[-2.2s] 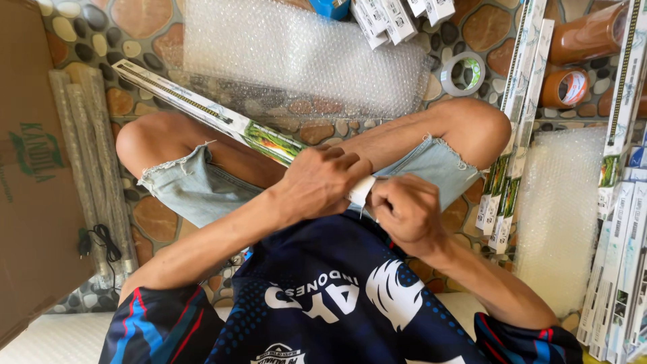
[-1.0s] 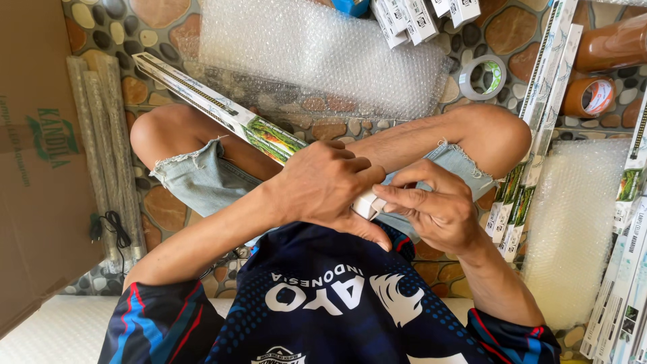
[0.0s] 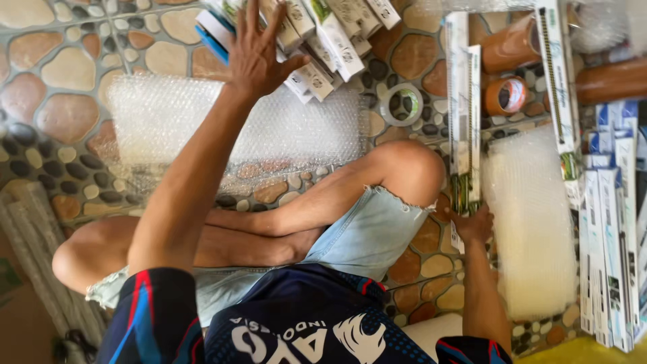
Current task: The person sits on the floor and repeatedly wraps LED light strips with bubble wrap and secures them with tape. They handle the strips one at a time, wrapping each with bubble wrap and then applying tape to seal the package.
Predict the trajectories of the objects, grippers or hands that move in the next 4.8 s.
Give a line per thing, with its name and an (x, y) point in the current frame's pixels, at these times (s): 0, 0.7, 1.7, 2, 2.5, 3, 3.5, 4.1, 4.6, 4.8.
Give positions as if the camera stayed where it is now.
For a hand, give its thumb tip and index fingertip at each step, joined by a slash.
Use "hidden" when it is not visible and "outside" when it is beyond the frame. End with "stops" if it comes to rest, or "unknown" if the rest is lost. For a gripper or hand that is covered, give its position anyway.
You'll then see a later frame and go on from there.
long white printed lamp box: (459, 121) (266, 161) (143, 237) (143, 237) (193, 187) (145, 154) (151, 123) (78, 78) (73, 99) (107, 165)
long white printed lamp box: (475, 142) (303, 172) (150, 196) stops
bubble-wrapped LED lamp with black cord: (49, 258) (49, 258) (60, 262) outside (369, 174) (422, 148) (415, 143) (359, 125) (379, 200) (355, 225)
left hand: (310, 56)/outside (50, 304)/(33, 310) (81, 320)/(86, 324) outside/(12, 338) (301, 255)/(313, 229) (259, 180)/(270, 182) (264, 150)/(268, 126) (201, 46)/(149, 21) (236, 147)/(219, 141) (256, 209)/(287, 195)
right hand: (444, 209)/(487, 201) (324, 239)/(335, 188) (288, 221)/(286, 196) outside/(184, 292) (387, 296)/(387, 275) (445, 293)/(436, 260) (480, 306)/(475, 258) (457, 278)/(450, 256) (496, 289)/(483, 264) (457, 280)/(440, 259)

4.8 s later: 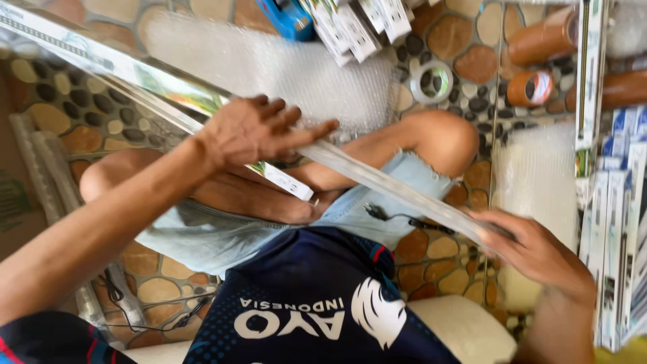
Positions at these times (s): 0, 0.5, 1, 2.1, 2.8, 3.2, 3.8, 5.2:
long white printed lamp box: (152, 81) (170, 97) (136, 92) (154, 150) (184, 121) (174, 123) (164, 137) (183, 129)
bubble-wrapped LED lamp with black cord: (379, 182) (314, 133) (270, 118) (332, 180) (332, 190) (329, 194) (331, 190) (326, 190)
left hand: (295, 142)/(333, 125) (336, 150)/(329, 122) (310, 133)/(303, 107) (320, 193)/(304, 175) (316, 180)/(310, 167) (316, 172)/(314, 172) (313, 195)/(303, 174) (303, 175)/(307, 169)
right hand: (481, 234)/(464, 217) (389, 218)/(400, 217) (504, 180)/(480, 177) (349, 171)/(347, 177) (326, 198)/(346, 186) (320, 198)/(346, 188) (325, 197)/(324, 173) (328, 196)/(332, 175)

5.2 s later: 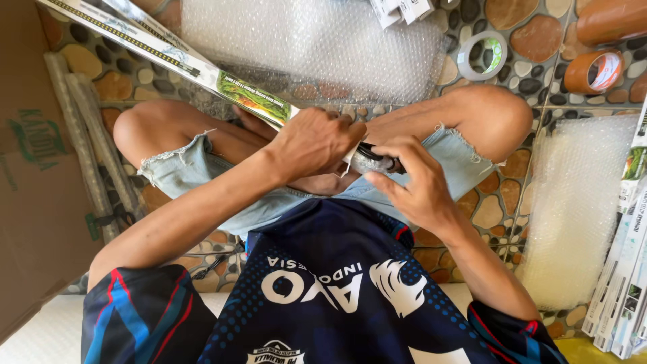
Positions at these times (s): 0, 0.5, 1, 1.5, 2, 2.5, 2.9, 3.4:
long white printed lamp box: (222, 84) (216, 104) (213, 113) (223, 117) (220, 115) (202, 111) (200, 112) (194, 115)
bubble-wrapped LED lamp with black cord: (368, 162) (376, 171) (372, 162) (355, 181) hidden hidden hidden hidden
left hand: (344, 144)/(348, 138) (351, 167)/(350, 166) (344, 176)/(347, 145) (338, 180)/(340, 166) (340, 176)/(346, 160) (341, 174)/(335, 164) (339, 183)/(333, 169) (332, 183)/(320, 169)
right hand: (369, 169)/(376, 147) (356, 173)/(376, 144) (387, 174)/(387, 155) (350, 175)/(362, 171) (342, 158)/(350, 135) (336, 199)/(371, 174) (344, 183)/(356, 176) (323, 184)/(321, 177)

